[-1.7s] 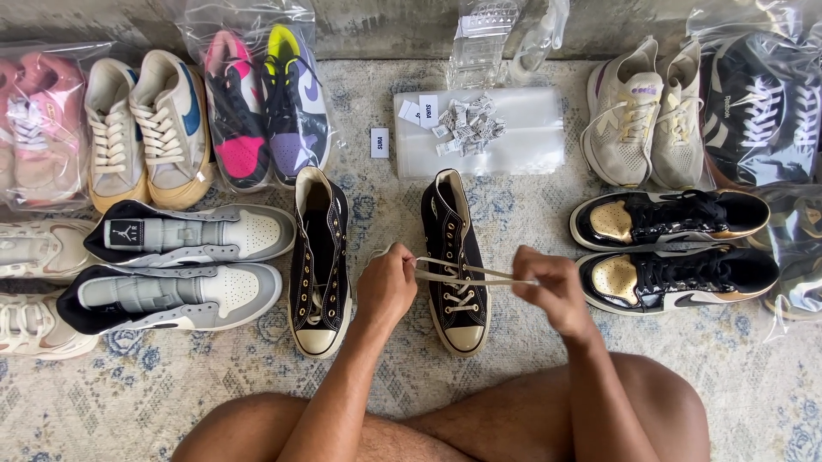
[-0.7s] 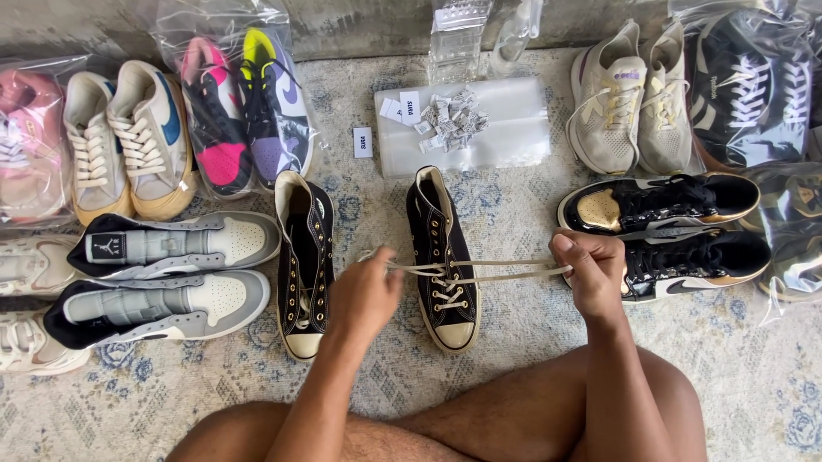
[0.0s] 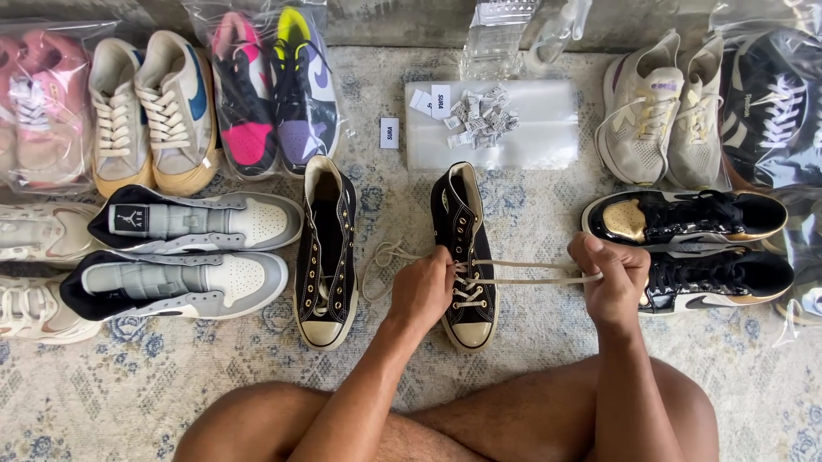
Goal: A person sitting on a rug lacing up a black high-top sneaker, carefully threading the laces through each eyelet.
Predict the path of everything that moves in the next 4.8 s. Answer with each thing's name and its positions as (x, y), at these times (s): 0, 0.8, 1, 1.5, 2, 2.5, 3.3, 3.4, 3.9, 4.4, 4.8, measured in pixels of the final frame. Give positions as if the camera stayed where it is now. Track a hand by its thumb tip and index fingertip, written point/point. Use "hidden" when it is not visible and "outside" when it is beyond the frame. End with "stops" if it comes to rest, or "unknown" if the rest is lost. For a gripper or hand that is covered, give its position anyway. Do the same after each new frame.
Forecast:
cream shoelace: (482, 273) (479, 271) (480, 271) (464, 273) (471, 275) (473, 274) (473, 275) (472, 275) (465, 273) (465, 272) (472, 275)
left hand: (451, 269)/(447, 270) (454, 269)/(451, 266) (453, 271)/(447, 273) (421, 289)/(412, 286) (449, 269)/(437, 262) (453, 270)/(450, 273) (451, 282)/(452, 277) (443, 282)/(450, 276) (423, 261)/(434, 253) (420, 261)/(425, 255) (459, 273)/(441, 277)
right hand: (593, 241)/(599, 285) (540, 242)/(550, 286) (537, 241)/(548, 285) (517, 247)/(528, 284) (497, 253)/(507, 285) (498, 250)/(508, 284) (501, 248)/(506, 281) (502, 248)/(507, 281) stops

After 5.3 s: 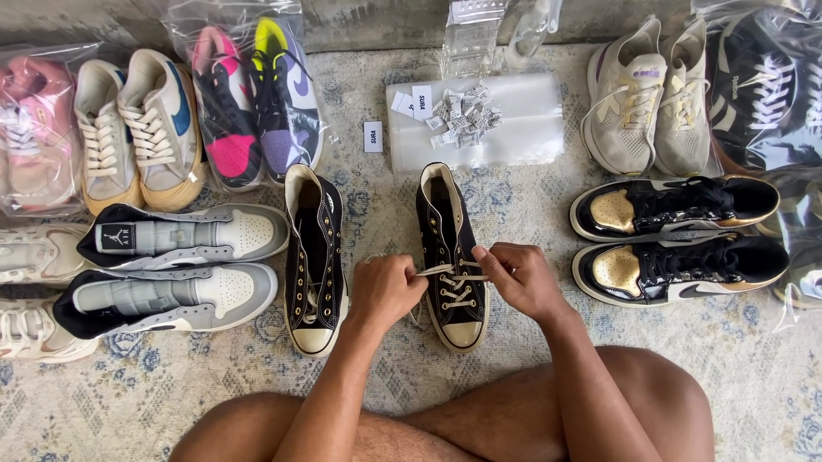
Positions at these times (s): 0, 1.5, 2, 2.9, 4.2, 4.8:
cream shoelace: (453, 276) (458, 277) (460, 278) (454, 278) (425, 270) (461, 279)
left hand: (416, 281)/(406, 289) (443, 284)/(432, 289) (449, 275)/(447, 269) (435, 283)/(429, 284) (472, 321)/(465, 324) (444, 272)/(438, 270)
right hand: (482, 252)/(494, 284) (475, 278)/(476, 271) (477, 276)/(474, 272) (474, 274)/(469, 269) (456, 282)/(471, 297) (491, 272)/(482, 281)

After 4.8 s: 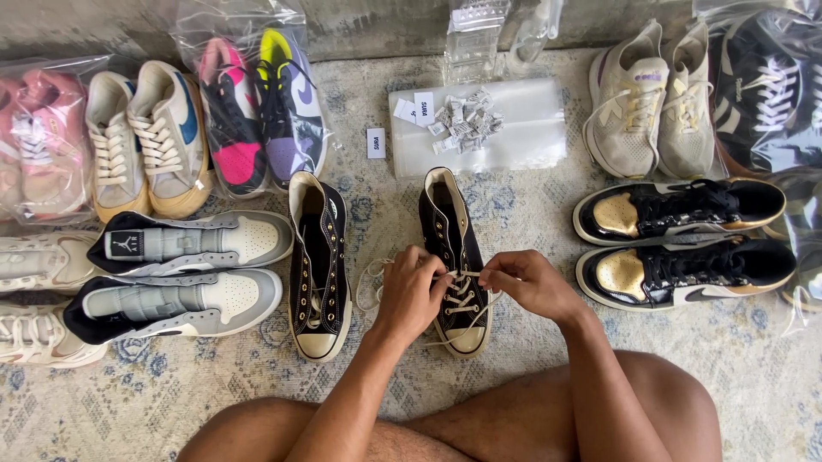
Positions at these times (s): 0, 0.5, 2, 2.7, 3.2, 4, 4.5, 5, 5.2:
cream shoelace: (462, 285) (456, 283) (450, 295) (451, 292) (450, 287) (450, 303) (451, 319) (454, 320) (453, 304)
left hand: (446, 278)/(439, 275) (428, 277)/(423, 279) (426, 370)/(427, 371) (399, 361)/(397, 358) (410, 326)/(395, 310) (390, 359)/(394, 344) (399, 333)/(407, 331) (443, 419)/(437, 403) (428, 365)/(426, 356)
right hand: (492, 277)/(483, 286) (493, 268)/(494, 278) (500, 310)/(503, 310) (502, 313)/(508, 298) (487, 320)/(491, 306) (435, 367)/(440, 365) (535, 304)/(522, 308) (464, 336)/(468, 336) (474, 321)/(475, 306)

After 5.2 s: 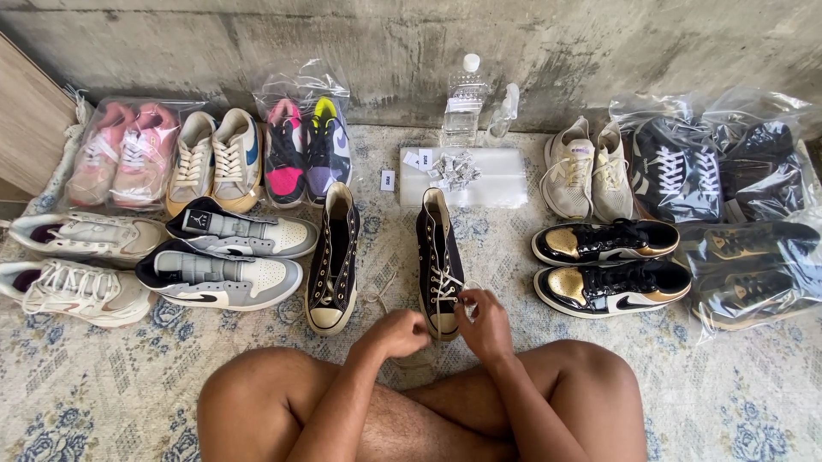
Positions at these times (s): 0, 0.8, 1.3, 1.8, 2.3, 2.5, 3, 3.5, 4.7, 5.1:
left hand: (423, 344)/(420, 343) (437, 304)/(430, 306) (431, 302)/(429, 304) (443, 319)/(438, 318) (437, 322)/(438, 321) (438, 323)/(439, 321) (441, 327)/(441, 323) (449, 333)/(443, 334) (436, 312)/(442, 321) (446, 312)/(447, 320)
right hand: (460, 306)/(461, 298) (449, 290)/(454, 286) (447, 292)/(453, 303) (446, 311)/(445, 313) (442, 323)/(442, 321) (444, 326)/(441, 322) (446, 326)/(438, 319) (447, 317)/(439, 315) (444, 327)/(444, 325) (438, 327)/(435, 325)

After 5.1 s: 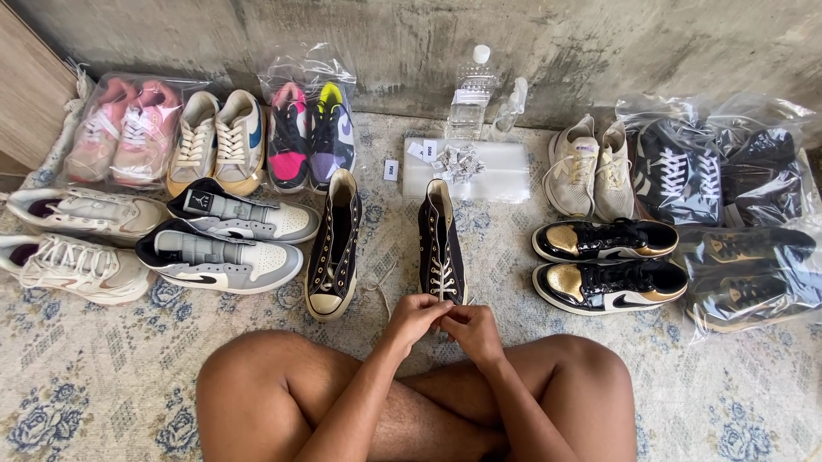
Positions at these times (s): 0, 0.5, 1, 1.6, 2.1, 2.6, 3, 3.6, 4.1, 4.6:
left hand: (448, 304)/(448, 311) (441, 305)/(448, 314) (447, 293)/(447, 299) (444, 287)/(446, 292) (440, 283)/(443, 288) (430, 278)/(435, 281) (423, 270)/(427, 273) (434, 280)/(440, 284) (443, 295)/(451, 302) (441, 290)/(453, 292)
right hand: (440, 318)/(436, 316) (440, 326)/(437, 322) (443, 310)/(433, 312) (435, 308)/(431, 312) (437, 305)/(431, 310) (431, 311)/(424, 320) (422, 323)/(421, 342) (428, 327)/(424, 348) (433, 328)/(427, 343) (441, 311)/(430, 323)

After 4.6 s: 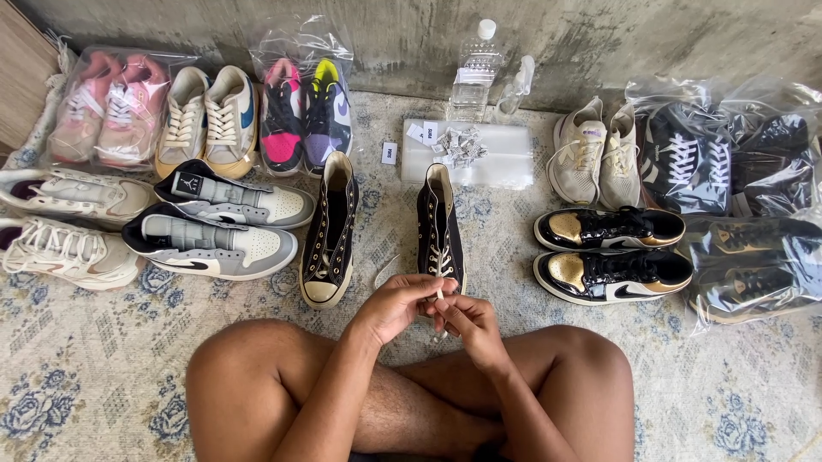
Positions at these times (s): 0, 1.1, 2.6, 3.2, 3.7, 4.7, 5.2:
cream shoelace: (439, 285) (421, 270) (420, 269) (426, 267) stops
left hand: (442, 281)/(454, 282) (382, 240)/(388, 232) (392, 243)/(400, 235) (414, 250)/(424, 245) (420, 254)/(429, 249) (436, 264)/(442, 259) (419, 257)/(422, 253)
right hand: (441, 302)/(429, 314) (450, 303)/(441, 312) (422, 299)/(428, 288) (427, 284)/(433, 283) (424, 284)/(435, 274) (427, 284)/(430, 285) (427, 292)/(422, 300)

